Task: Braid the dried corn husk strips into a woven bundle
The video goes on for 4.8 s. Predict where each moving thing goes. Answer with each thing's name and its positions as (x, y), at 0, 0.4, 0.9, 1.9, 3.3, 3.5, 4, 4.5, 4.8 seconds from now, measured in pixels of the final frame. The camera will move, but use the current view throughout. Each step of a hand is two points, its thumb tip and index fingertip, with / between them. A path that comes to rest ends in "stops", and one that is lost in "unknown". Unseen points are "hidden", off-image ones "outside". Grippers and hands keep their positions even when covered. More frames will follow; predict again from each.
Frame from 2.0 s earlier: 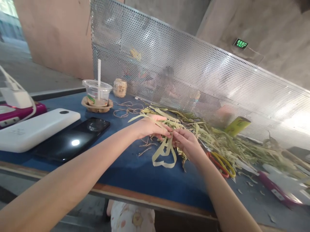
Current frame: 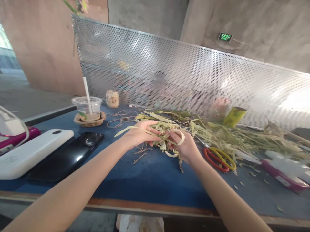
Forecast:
braided corn husk strips: (164, 136) (164, 134) (164, 131) (163, 138) (167, 144) (166, 142) (168, 139) (163, 144) (161, 152)
left hand: (163, 140)/(159, 122) (164, 136)/(157, 119) (160, 130)/(156, 117) (164, 141)/(160, 123) (169, 146)/(166, 128) (169, 143)/(165, 129) (164, 140)/(169, 134) (160, 141)/(155, 130) (168, 160)/(166, 154)
right hand: (168, 131)/(167, 135) (170, 129)/(170, 133) (169, 135)/(172, 126) (164, 137)/(165, 141) (163, 139)/(167, 146) (167, 138)/(167, 141) (174, 141)/(174, 147) (190, 151)/(188, 156) (165, 143)/(163, 149)

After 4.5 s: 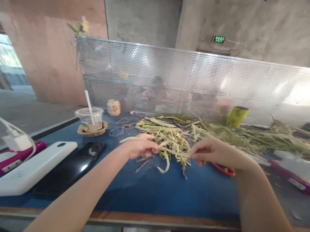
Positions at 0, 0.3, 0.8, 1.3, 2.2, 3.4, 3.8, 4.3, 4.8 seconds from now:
braided corn husk strips: (165, 151) (163, 160) (165, 161) (169, 161) (172, 163) (171, 158) (169, 154) (167, 150) (164, 150)
left hand: (161, 148)/(156, 137) (170, 168)/(167, 161) (171, 168)/(171, 155) (170, 167)/(171, 138) (171, 166)/(173, 139) (173, 153)/(172, 153) (172, 151)/(168, 154) (168, 145)/(169, 146) (166, 146)/(166, 142)
right hand: (192, 157)/(190, 162) (165, 150)/(163, 157) (168, 143)/(169, 151) (170, 137)/(172, 145) (175, 134)/(177, 143) (183, 127)/(180, 119) (175, 143)/(169, 146) (181, 142)/(173, 138) (178, 146)/(176, 146)

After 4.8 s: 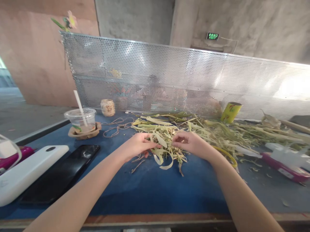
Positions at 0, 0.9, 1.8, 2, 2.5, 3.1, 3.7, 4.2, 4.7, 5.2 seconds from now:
braided corn husk strips: (159, 148) (163, 148) (164, 152) (163, 152) (162, 151) (162, 149) (162, 150) (160, 149) (157, 144) (157, 142)
left hand: (161, 144)/(162, 141) (164, 148)/(160, 136) (167, 151)/(167, 147) (168, 151)/(167, 148) (166, 149)/(166, 147) (165, 148)/(155, 136) (165, 149)/(157, 136) (162, 150)/(154, 137) (163, 148)/(163, 145) (159, 138)/(158, 141)
right hand: (173, 144)/(172, 144) (170, 145)/(163, 142) (172, 133)/(168, 130) (173, 133)/(170, 127) (163, 146)/(165, 140) (163, 146)/(167, 143) (163, 145)/(165, 144) (164, 148)/(163, 147) (160, 149)/(156, 146) (158, 148)/(158, 153)

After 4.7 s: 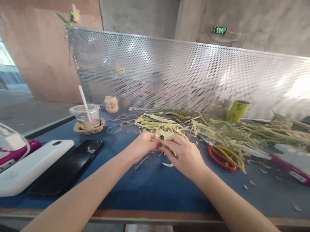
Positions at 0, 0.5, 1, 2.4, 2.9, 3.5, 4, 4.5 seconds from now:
braided corn husk strips: (161, 141) (161, 139) (162, 139) (167, 142) (164, 140) (165, 139) (170, 142) (171, 144)
left hand: (167, 145)/(167, 142) (163, 135)/(162, 138) (161, 134)/(162, 135) (168, 145)/(170, 133) (161, 133)/(166, 133) (160, 129)/(159, 123) (171, 139)/(164, 126) (175, 145)/(169, 127)
right hand: (164, 147)/(160, 143) (162, 146)/(161, 151) (166, 150)/(162, 151) (173, 129)/(168, 137) (164, 147)/(169, 152) (173, 137)/(178, 149) (169, 135)/(171, 145) (173, 135)/(176, 139)

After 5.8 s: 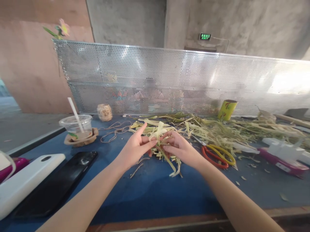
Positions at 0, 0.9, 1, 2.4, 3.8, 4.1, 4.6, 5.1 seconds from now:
left hand: (158, 140)/(145, 123) (157, 136)/(135, 115) (158, 137)/(138, 119) (156, 137)/(138, 121) (160, 143)/(137, 117) (158, 141)/(138, 120) (164, 147)/(145, 123) (162, 146)/(141, 120)
right hand: (163, 147)/(163, 140) (156, 151)/(159, 152) (159, 146)/(160, 148) (159, 145)/(160, 148) (165, 145)/(169, 151) (164, 142)/(161, 137) (163, 141)/(165, 140) (164, 136)/(164, 142)

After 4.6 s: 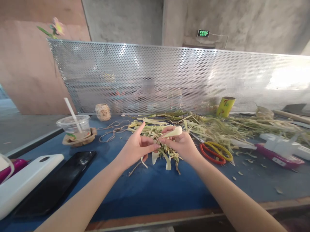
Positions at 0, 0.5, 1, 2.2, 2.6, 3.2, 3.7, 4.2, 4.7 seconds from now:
left hand: (161, 145)/(142, 122) (159, 144)/(138, 119) (159, 146)/(139, 113) (162, 148)/(147, 125) (160, 147)/(145, 123) (157, 141)/(139, 117) (156, 139)/(140, 119) (162, 144)/(145, 123) (161, 146)/(148, 124)
right hand: (160, 139)/(162, 138) (161, 134)/(161, 140) (156, 146)/(153, 148) (160, 140)/(163, 146) (159, 144)/(161, 147) (166, 137)/(172, 149) (161, 141)/(159, 145) (162, 139)/(161, 144) (162, 139)/(162, 144)

